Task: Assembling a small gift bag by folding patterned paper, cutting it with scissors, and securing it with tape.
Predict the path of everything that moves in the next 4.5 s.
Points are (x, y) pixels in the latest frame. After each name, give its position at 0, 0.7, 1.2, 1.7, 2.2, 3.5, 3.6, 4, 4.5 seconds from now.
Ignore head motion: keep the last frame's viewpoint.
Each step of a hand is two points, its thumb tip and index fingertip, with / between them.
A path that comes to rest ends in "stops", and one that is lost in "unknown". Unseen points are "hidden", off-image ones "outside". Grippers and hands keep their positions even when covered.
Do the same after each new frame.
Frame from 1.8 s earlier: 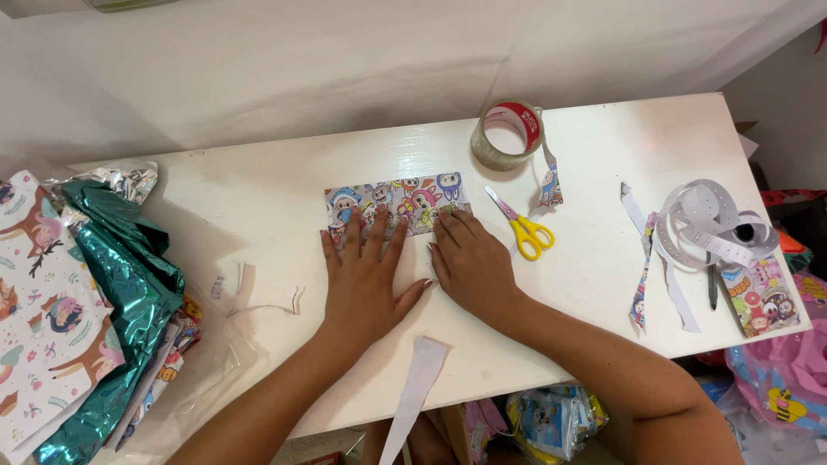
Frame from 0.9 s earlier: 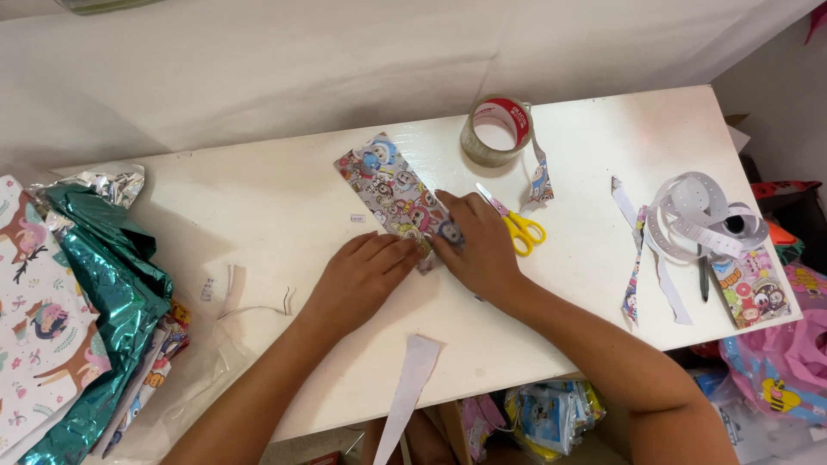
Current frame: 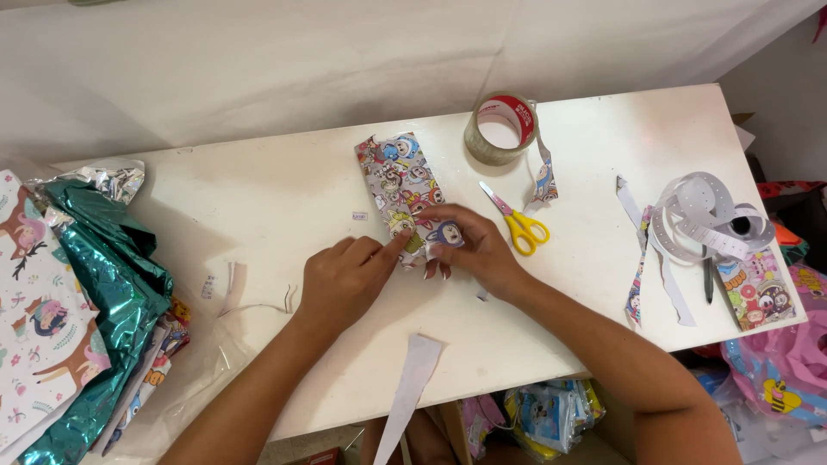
folded cartoon-patterned paper bag: (407, 196) (413, 185) (414, 175) (413, 170) (415, 173) (419, 174) (414, 173) (409, 181) (414, 184)
left hand: (392, 252)/(405, 235) (399, 270)/(411, 254) (396, 262)/(408, 251) (403, 261)/(405, 247) (395, 253)/(394, 248) (393, 250)/(365, 239) (395, 249)/(362, 230) (400, 252)/(390, 234) (396, 249)/(394, 243)
right hand: (431, 249)/(420, 213) (439, 269)/(429, 252) (436, 266)/(430, 247) (437, 257)/(426, 246) (439, 253)/(431, 241) (435, 241)/(454, 218) (433, 243)/(452, 220) (427, 257)/(436, 222) (425, 257)/(433, 234)

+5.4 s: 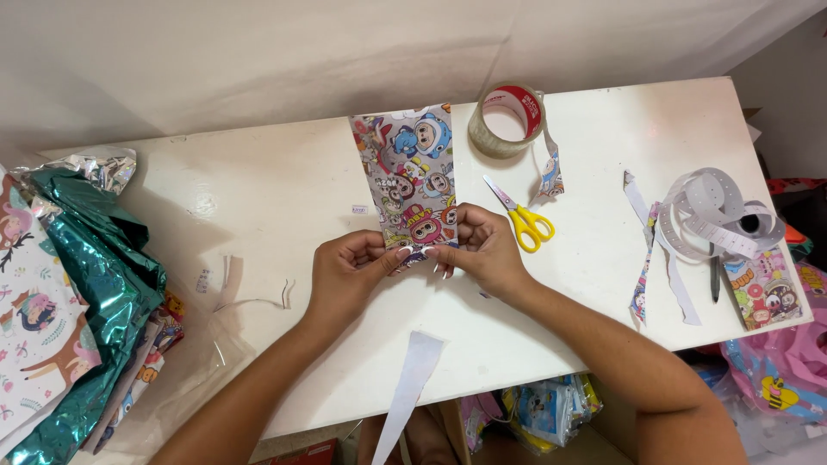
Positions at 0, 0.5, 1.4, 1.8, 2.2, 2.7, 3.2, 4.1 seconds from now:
folded cartoon-patterned paper bag: (411, 185) (406, 188) (404, 178) (386, 186) (389, 191) (387, 198) (384, 206) (399, 190)
left hand: (406, 253)/(398, 252) (410, 257)/(406, 264) (410, 252)/(407, 254) (408, 258)/(404, 262) (392, 241)/(390, 247) (406, 239)/(395, 252) (395, 231)/(381, 246) (430, 267)/(413, 249)
right hand: (429, 251)/(437, 231) (429, 256)/(443, 241) (434, 247)/(450, 238) (428, 255)/(442, 243) (432, 247)/(444, 236) (418, 269)/(423, 263) (417, 268)/(424, 272) (428, 257)/(431, 259)

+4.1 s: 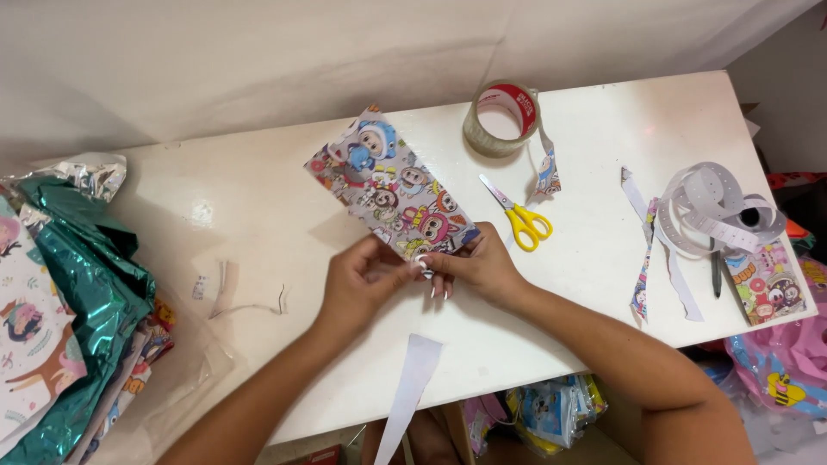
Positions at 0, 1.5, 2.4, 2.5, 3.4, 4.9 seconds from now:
folded cartoon-patterned paper bag: (393, 191) (382, 186) (364, 209) (364, 210) (364, 210) (371, 207)
left hand: (425, 269)/(409, 251) (403, 267)/(410, 252) (424, 288)/(400, 277) (424, 288)/(402, 278) (415, 293)/(399, 279) (441, 270)/(449, 258)
right hand: (423, 259)/(427, 261) (435, 251)/(440, 240) (426, 258)/(427, 244) (419, 266)/(425, 250) (432, 250)/(440, 246) (471, 203)/(478, 212)

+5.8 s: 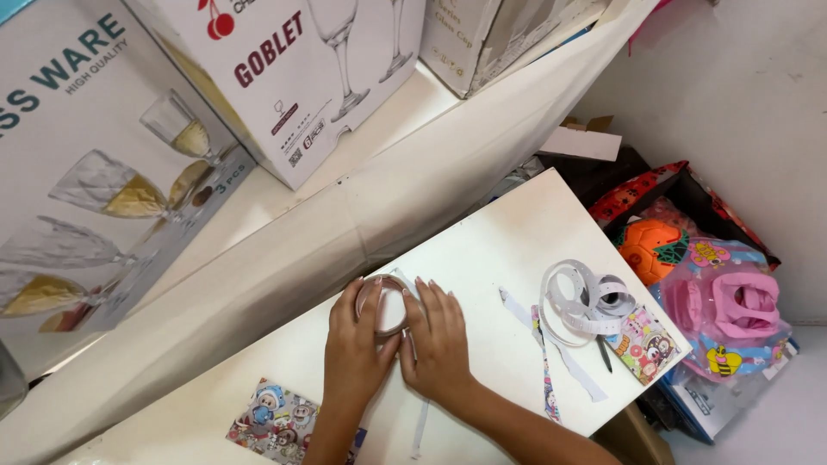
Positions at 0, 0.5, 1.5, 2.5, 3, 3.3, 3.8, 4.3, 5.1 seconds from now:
clear tape roll with red core: (385, 305) (387, 319) (363, 376) (342, 421) (337, 435) (339, 434) (339, 446) (345, 444) (348, 458)
left hand: (396, 331)/(379, 284) (395, 349)/(382, 293) (381, 452)/(316, 378) outside outside outside outside outside outside
right hand: (408, 334)/(404, 296) (428, 319)/(414, 303) (399, 372)/(390, 368) (357, 438)/(356, 444) outside (346, 457)/outside outside outside/(364, 464) (354, 432)/(371, 459)

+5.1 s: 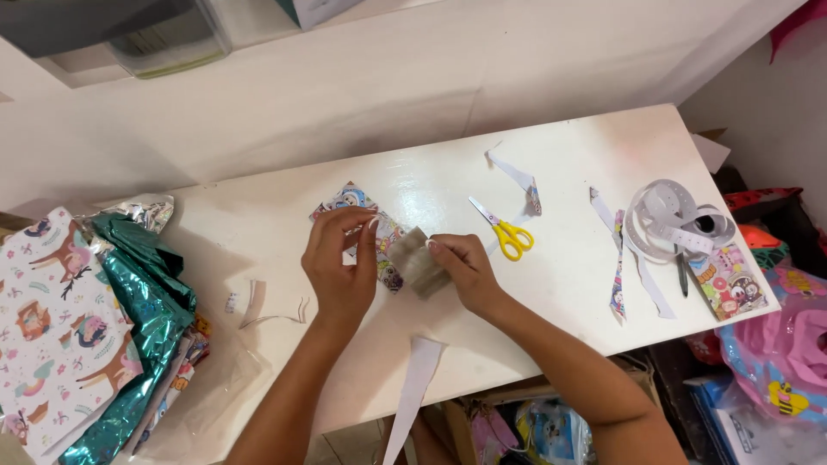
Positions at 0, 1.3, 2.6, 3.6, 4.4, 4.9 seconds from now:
clear tape roll with red core: (420, 262) (453, 284) (527, 296) outside hidden hidden
yellow-handled scissors: (503, 230) (503, 230) (505, 241) (457, 348) hidden hidden
left hand: (370, 220)/(372, 218) (464, 260)/(459, 264) (522, 288)/(519, 287) outside unknown
right hand: (434, 239)/(439, 271) (463, 277)/(462, 260) (531, 263)/(525, 256) (471, 409)/(460, 345) unknown

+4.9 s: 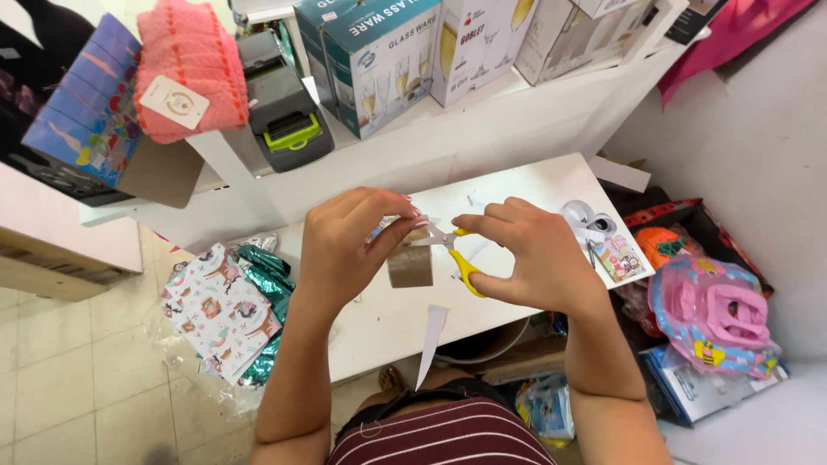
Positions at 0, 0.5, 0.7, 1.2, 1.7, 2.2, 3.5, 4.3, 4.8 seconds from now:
clear tape roll with red core: (411, 258) (426, 248) (427, 256) (417, 242) (414, 239) hidden (427, 193) (423, 222) (423, 222)
yellow-handled scissors: (454, 248) (472, 244) (471, 240) (454, 233) (456, 232) (447, 228) (401, 231) (411, 247) (416, 239)
left hand: (420, 214)/(412, 217) (438, 206)/(433, 212) (443, 206)/(437, 212) (423, 202)/(419, 205) (417, 202)/(413, 205) (422, 197)/(418, 200) (386, 211)/(378, 209) (397, 230)/(392, 229) (404, 232)/(399, 232)
right hand: (471, 276)/(457, 229) (490, 272)/(470, 226) (490, 266)/(469, 224) (478, 257)/(452, 220) (477, 247)/(450, 224) (468, 254)/(445, 224) (401, 237)/(401, 217) (420, 272)/(411, 252) (424, 260)/(419, 260)

